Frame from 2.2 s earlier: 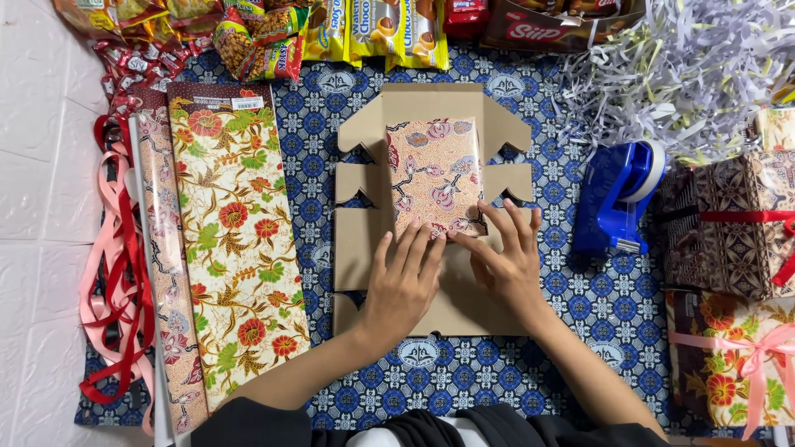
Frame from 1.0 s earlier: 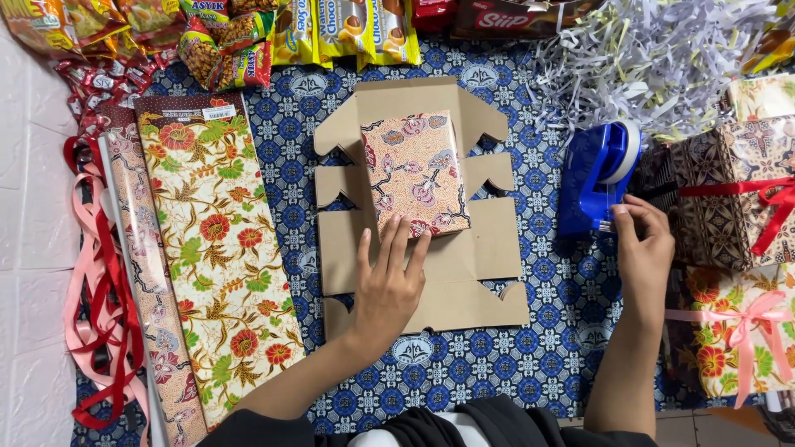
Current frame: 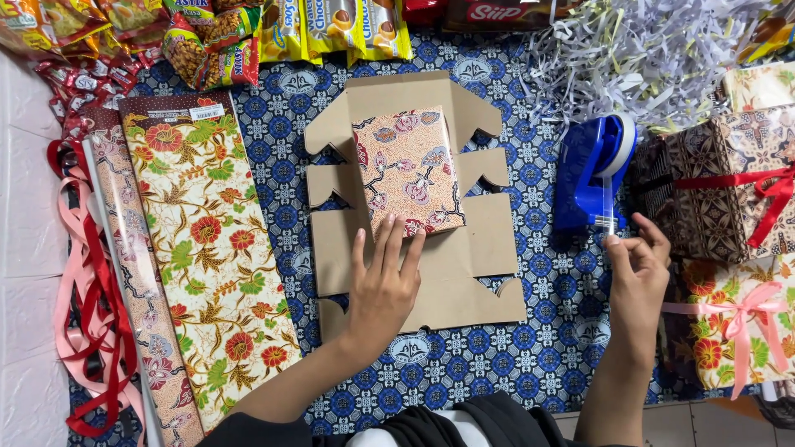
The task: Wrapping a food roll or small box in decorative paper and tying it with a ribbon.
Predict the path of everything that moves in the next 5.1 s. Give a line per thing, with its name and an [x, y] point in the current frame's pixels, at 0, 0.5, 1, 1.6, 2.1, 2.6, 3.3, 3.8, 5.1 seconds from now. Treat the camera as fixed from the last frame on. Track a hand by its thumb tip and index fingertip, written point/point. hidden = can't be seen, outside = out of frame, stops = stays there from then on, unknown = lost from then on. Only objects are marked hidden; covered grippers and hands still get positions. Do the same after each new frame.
small box wrapped in peach batik paper: [409, 171] [409, 172] [409, 172] [407, 175] [406, 173] [407, 172] [408, 172] [408, 172] [422, 162]
piece of clear tape: [610, 225] [602, 233] [583, 245] [432, 233] hidden hidden hidden hidden hidden
left hand: [414, 267]/[423, 231] [413, 266]/[421, 230] [410, 261]/[421, 233] [400, 247]/[419, 231] [398, 245]/[419, 233] [393, 243]/[417, 233] [394, 247]/[417, 237] [394, 247]/[418, 236] [399, 243]/[388, 190]
right hand: [611, 236]/[602, 255] [600, 232]/[596, 250] [586, 246]/[582, 251] [440, 233]/[439, 228] [431, 234]/[429, 229] [427, 234]/[430, 218] [433, 231]/[446, 200] [429, 233]/[432, 230] [461, 231]/[470, 179]

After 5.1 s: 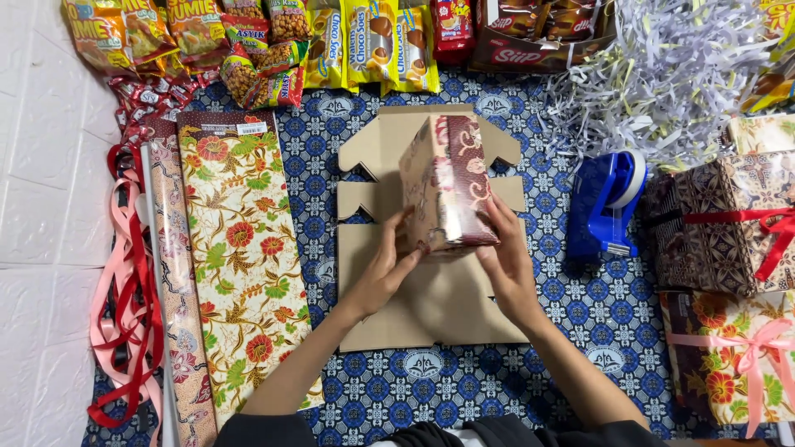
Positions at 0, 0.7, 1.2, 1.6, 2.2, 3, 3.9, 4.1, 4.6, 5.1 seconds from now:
small box wrapped in peach batik paper: [447, 183] [422, 227] [434, 204] [434, 195] stops
red satin ribbon: [142, 304] [142, 304] [142, 304] [142, 304] [142, 304] [139, 325] [128, 328] [120, 320] [281, 293] [424, 267]
left hand: [423, 254]/[414, 206] [389, 227]/[379, 199] [400, 228]/[390, 195] [389, 226]/[378, 184] [105, 211]/[104, 192] [129, 243]/[130, 222] [112, 243]/[109, 234] [64, 243]/[54, 235] [427, 331]/[442, 318] [352, 264]/[366, 252]
right hand: [481, 247]/[491, 200] [468, 238]/[468, 210] [465, 249]/[476, 202] [483, 240]/[484, 199] [486, 241]/[488, 212] [487, 238]/[485, 215] [488, 237]/[483, 216] [489, 234]/[481, 216] [428, 323]/[432, 268] [512, 271]/[507, 283]

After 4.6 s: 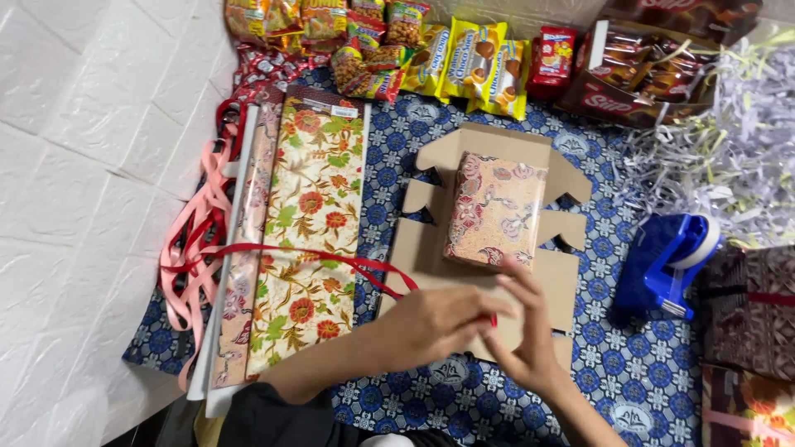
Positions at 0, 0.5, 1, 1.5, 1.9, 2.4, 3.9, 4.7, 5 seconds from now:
small box wrapped in peach batik paper: [496, 211] [496, 211] [496, 211] [496, 211] [494, 216] [483, 232] [490, 237] [484, 235] [484, 235]
red satin ribbon: [354, 262] [489, 273] [492, 252] [509, 155] [512, 134] [514, 151] [556, 246] [543, 254] [538, 249]
left hand: [492, 325]/[510, 316] [434, 248]/[447, 241] [424, 250]/[418, 241] [423, 142]/[434, 139] [456, 167]/[465, 158] [441, 181]/[443, 181] [480, 195]/[442, 210] [407, 212]/[409, 220] [398, 210]/[403, 214]
right hand: [481, 325]/[500, 273] [576, 295]/[567, 306] [569, 284]/[574, 258] [603, 172]/[594, 172] [550, 180]/[540, 173] [541, 187]/[535, 183] [615, 263]/[604, 267] [671, 269]/[632, 259] [647, 253]/[614, 256]

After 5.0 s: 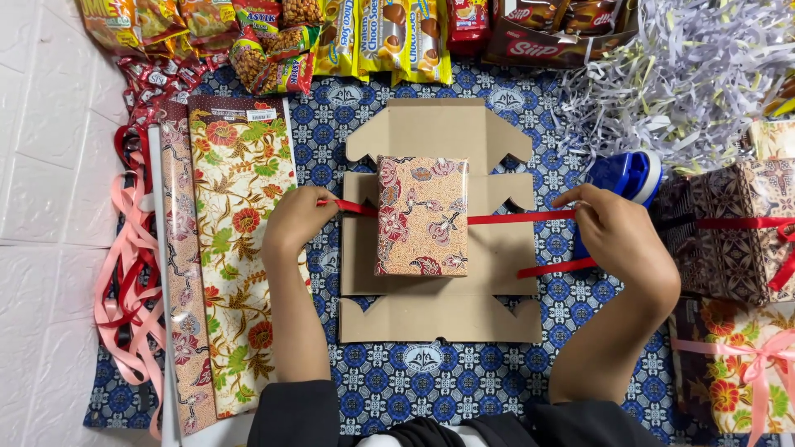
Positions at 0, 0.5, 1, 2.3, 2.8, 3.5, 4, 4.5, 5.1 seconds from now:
red satin ribbon: [482, 220] [480, 218] [476, 220] [473, 227] [472, 225] [432, 106] [443, 118] [452, 147] [425, 116]
left hand: [332, 207]/[340, 209] [279, 193]/[282, 192] [274, 214]/[271, 211] [163, 218]/[196, 234] [145, 189]/[192, 224] [394, 135]/[394, 78] [424, 144]/[428, 95] [448, 150]/[440, 145] [416, 138]/[448, 124]
right hand: [586, 205]/[556, 213] [595, 214]/[573, 215] [670, 236]/[627, 207] [742, 195]/[737, 199] [617, 166]/[640, 163] [550, 119]/[515, 129] [499, 141]/[498, 142] [456, 147]/[451, 108] [550, 210]/[541, 202]

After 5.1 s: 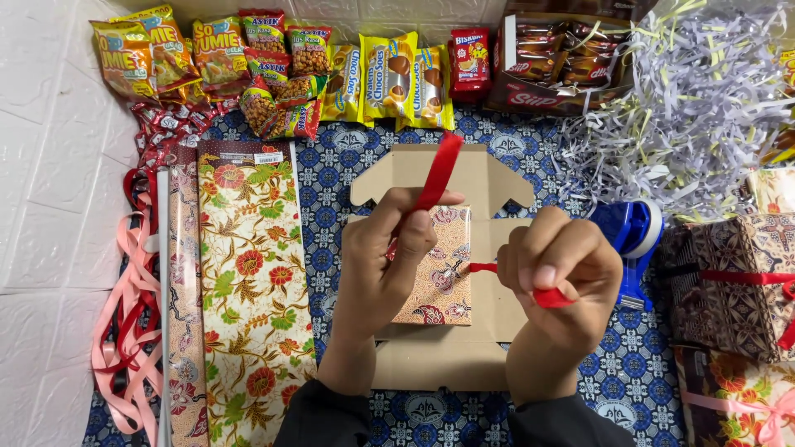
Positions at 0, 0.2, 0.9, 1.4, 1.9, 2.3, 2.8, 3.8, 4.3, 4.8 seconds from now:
small box wrapped in peach batik paper: [426, 266] [426, 266] [426, 266] [426, 266] [426, 266] [426, 266] [430, 260] [433, 226] [434, 224] [440, 260]
red satin ribbon: [432, 192] [454, 236] [441, 227] [445, 226] [454, 221] [455, 197] [435, 231] [434, 205] [441, 209] [441, 244]
left hand: [423, 216]/[454, 200] [446, 239]/[452, 236] [426, 216]/[449, 222] [419, 210]/[440, 229] [432, 219]/[448, 233] [371, 187]/[401, 186] [275, 204]/[291, 221] [300, 139]/[293, 113] [414, 210]/[417, 201] [409, 240]/[406, 241]
right hand: [557, 290]/[547, 278] [483, 258]/[482, 178] [457, 253]/[446, 236] [456, 253]/[441, 238] [480, 220]/[462, 207] [512, 195]/[516, 176] [582, 203]/[575, 209] [482, 199]/[476, 181] [470, 220]/[476, 200] [471, 249]/[472, 239]

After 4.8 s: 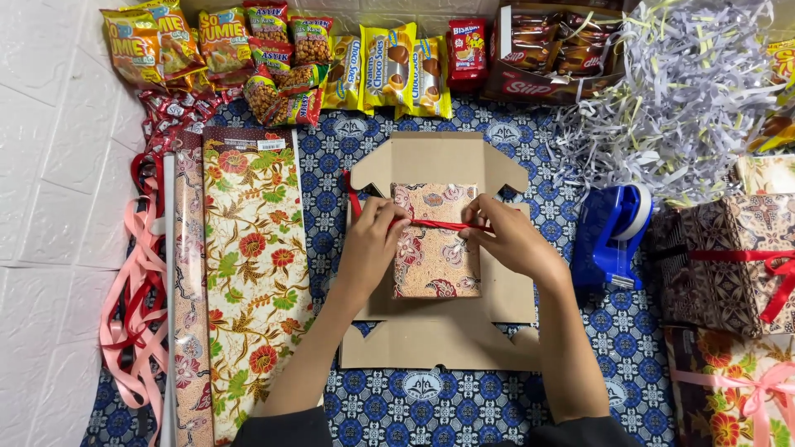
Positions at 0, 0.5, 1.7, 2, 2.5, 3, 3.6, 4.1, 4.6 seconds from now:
small box wrapped in peach batik paper: [436, 241] [436, 243] [436, 242] [437, 241] [438, 243] [438, 255] [440, 274] stops
red satin ribbon: [437, 225] [438, 232] [436, 228] [438, 232] [435, 232] [435, 244] [442, 262] stops
left hand: [406, 222]/[403, 222] [415, 234]/[396, 233] [409, 238]/[421, 228] [414, 246]/[427, 235] [434, 237]/[418, 242] [431, 246]/[413, 257] [434, 263]/[415, 277] [436, 261]/[423, 270] [438, 261]/[426, 267]
right hand: [466, 229]/[467, 220] [458, 237]/[469, 235] [458, 228]/[452, 227] [456, 233]/[452, 234] [451, 229]/[455, 235] [451, 243]/[454, 249] [453, 261]/[457, 266] [450, 262]/[457, 267] [451, 265]/[449, 263]

